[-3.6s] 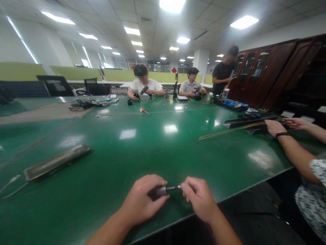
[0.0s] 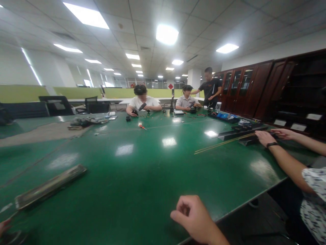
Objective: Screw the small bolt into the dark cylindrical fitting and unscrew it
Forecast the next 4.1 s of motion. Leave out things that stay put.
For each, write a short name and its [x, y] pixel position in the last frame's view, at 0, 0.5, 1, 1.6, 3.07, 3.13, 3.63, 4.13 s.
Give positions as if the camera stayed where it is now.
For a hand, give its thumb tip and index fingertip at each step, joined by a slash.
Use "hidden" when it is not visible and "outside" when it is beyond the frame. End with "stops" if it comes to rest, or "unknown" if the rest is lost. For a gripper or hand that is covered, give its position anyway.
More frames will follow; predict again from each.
dark cylindrical fitting with metal band and bolt: [15, 239] hidden hidden [168, 222] [165, 219] stops
right hand: [172, 215]/[179, 220] [173, 215]/[179, 221] [173, 216]/[180, 223] [174, 222]/[173, 217] [176, 221]/[175, 221] stops

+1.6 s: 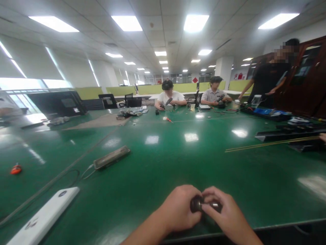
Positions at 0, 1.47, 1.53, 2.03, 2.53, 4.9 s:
dark cylindrical fitting with metal band and bolt: [200, 203] [197, 200] [197, 200] [196, 199] [196, 198] [99, 183]
left hand: [199, 213]/[204, 204] [197, 206]/[200, 199] stops
right hand: [203, 206]/[201, 201] [205, 205]/[203, 205] [205, 205]/[203, 205] [205, 204]/[205, 205] [205, 203]/[206, 205] [204, 194]/[199, 198]

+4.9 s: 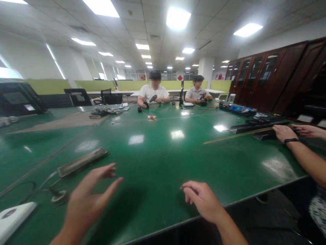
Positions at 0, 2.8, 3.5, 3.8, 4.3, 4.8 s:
dark cylindrical fitting with metal band and bolt: [59, 197] hidden [174, 194] [177, 197] stops
right hand: [184, 189]/[179, 193] [182, 196]/[181, 196] [183, 200]/[180, 188] [182, 202]/[180, 199] [184, 202]/[180, 199] [184, 201]/[183, 201]

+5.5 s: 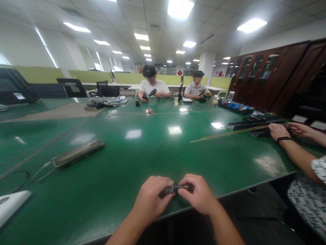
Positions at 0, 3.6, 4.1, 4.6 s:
dark cylindrical fitting with metal band and bolt: [171, 189] [60, 186] [89, 179] [107, 175]
right hand: [179, 190]/[180, 192] [177, 189]/[175, 191] [177, 190]/[175, 191] [177, 190]/[174, 184]

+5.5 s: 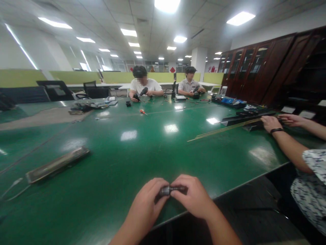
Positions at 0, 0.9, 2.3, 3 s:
dark cylindrical fitting with metal band and bolt: [167, 191] [156, 161] [160, 167] [157, 163]
left hand: [166, 195]/[170, 190] [157, 165]/[158, 162] [159, 170]/[160, 164] [157, 166]/[161, 158]
right hand: [172, 193]/[169, 192] [162, 163]/[159, 163] [167, 167]/[167, 168] [170, 166]/[171, 165]

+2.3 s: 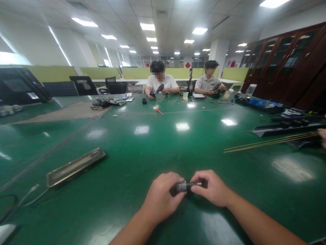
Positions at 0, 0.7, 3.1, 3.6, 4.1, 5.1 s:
dark cylindrical fitting with metal band and bolt: [183, 186] [179, 180] hidden hidden hidden [187, 182]
left hand: [182, 190]/[184, 184] [179, 183]/[184, 174] unknown
right hand: [191, 188]/[191, 188] [195, 186]/[195, 184] [186, 191]/[182, 185] [186, 191]/[182, 185] [194, 166]/[189, 162] [194, 190]/[191, 184]

